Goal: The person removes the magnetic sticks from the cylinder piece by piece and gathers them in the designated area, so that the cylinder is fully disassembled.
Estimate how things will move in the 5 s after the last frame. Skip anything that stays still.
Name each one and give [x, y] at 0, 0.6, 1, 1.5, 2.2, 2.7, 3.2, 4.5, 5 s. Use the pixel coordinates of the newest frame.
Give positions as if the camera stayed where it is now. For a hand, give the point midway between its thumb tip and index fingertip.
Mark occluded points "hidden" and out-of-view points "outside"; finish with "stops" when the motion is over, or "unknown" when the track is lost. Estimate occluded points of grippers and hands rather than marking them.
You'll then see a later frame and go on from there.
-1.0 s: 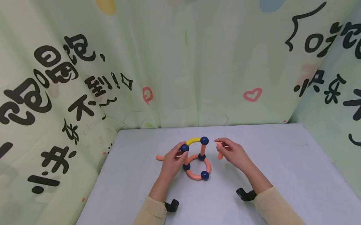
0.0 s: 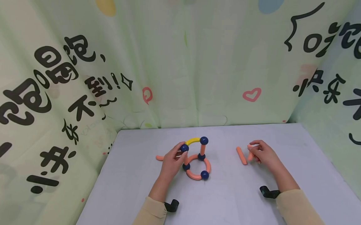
right hand: [252, 144] [253, 150] [253, 147] [234, 140] [206, 139] [199, 139] stops

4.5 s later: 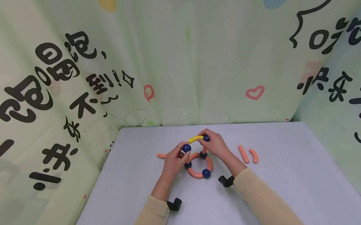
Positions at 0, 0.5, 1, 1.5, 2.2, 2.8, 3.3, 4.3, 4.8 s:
curved yellow magnetic stick: [195, 138] [195, 140] [195, 140] [195, 140] [195, 140] [198, 144] stops
dark blue magnetic ball: [187, 148] [185, 147] [184, 147] [185, 147] [185, 147] [185, 147] [185, 147] [184, 147] [177, 143]
left hand: [194, 147] [193, 146] [192, 146] [192, 146] [193, 146] [193, 146] [193, 146] [191, 145] [184, 141]
right hand: [202, 137] [202, 137] [207, 137] [209, 138] [204, 139] [204, 139] [206, 138] [208, 142] [208, 142]

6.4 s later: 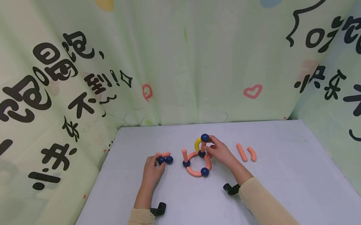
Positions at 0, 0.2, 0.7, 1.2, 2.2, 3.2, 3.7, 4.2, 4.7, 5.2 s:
straight pink magnetic stick: [185, 156] [185, 156] [185, 156] [185, 156] [185, 155] [182, 151] [167, 148] [156, 150] [154, 155] [156, 156]
left hand: [168, 158] [168, 158] [169, 156] [185, 156] [192, 156] [189, 153] [173, 146] [162, 149] [160, 154] [162, 155]

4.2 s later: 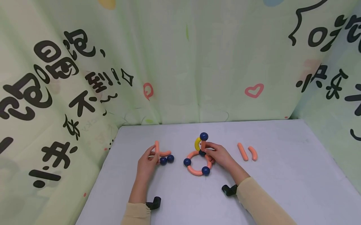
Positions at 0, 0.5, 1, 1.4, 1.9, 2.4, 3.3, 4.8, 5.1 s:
curved yellow magnetic stick: [197, 144] [197, 144] [197, 144] [197, 144] [197, 144] [197, 144] [198, 145] [191, 150] [185, 150]
left hand: [163, 148] [161, 153] [162, 154] [163, 154] [166, 146] [195, 142] [205, 137] [195, 143] [189, 143]

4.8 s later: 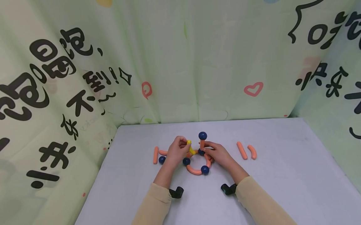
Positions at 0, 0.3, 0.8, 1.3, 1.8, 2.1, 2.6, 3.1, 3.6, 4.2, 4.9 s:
curved yellow magnetic stick: [190, 149] [184, 149] [165, 150] [151, 155] stops
left hand: [194, 142] [188, 142] [169, 143] [156, 148] [157, 151] [157, 150] [158, 150] [169, 141] [190, 136] [208, 134] [208, 133]

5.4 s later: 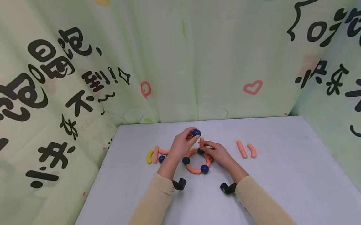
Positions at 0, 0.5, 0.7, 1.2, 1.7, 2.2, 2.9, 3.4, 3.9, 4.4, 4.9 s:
dark blue magnetic ball: [196, 133] [184, 137] [182, 139] [174, 141] [169, 144] [168, 146] stops
left hand: [203, 132] [191, 137] [188, 139] [180, 140] [175, 143] [174, 144] [188, 149] [193, 156] stops

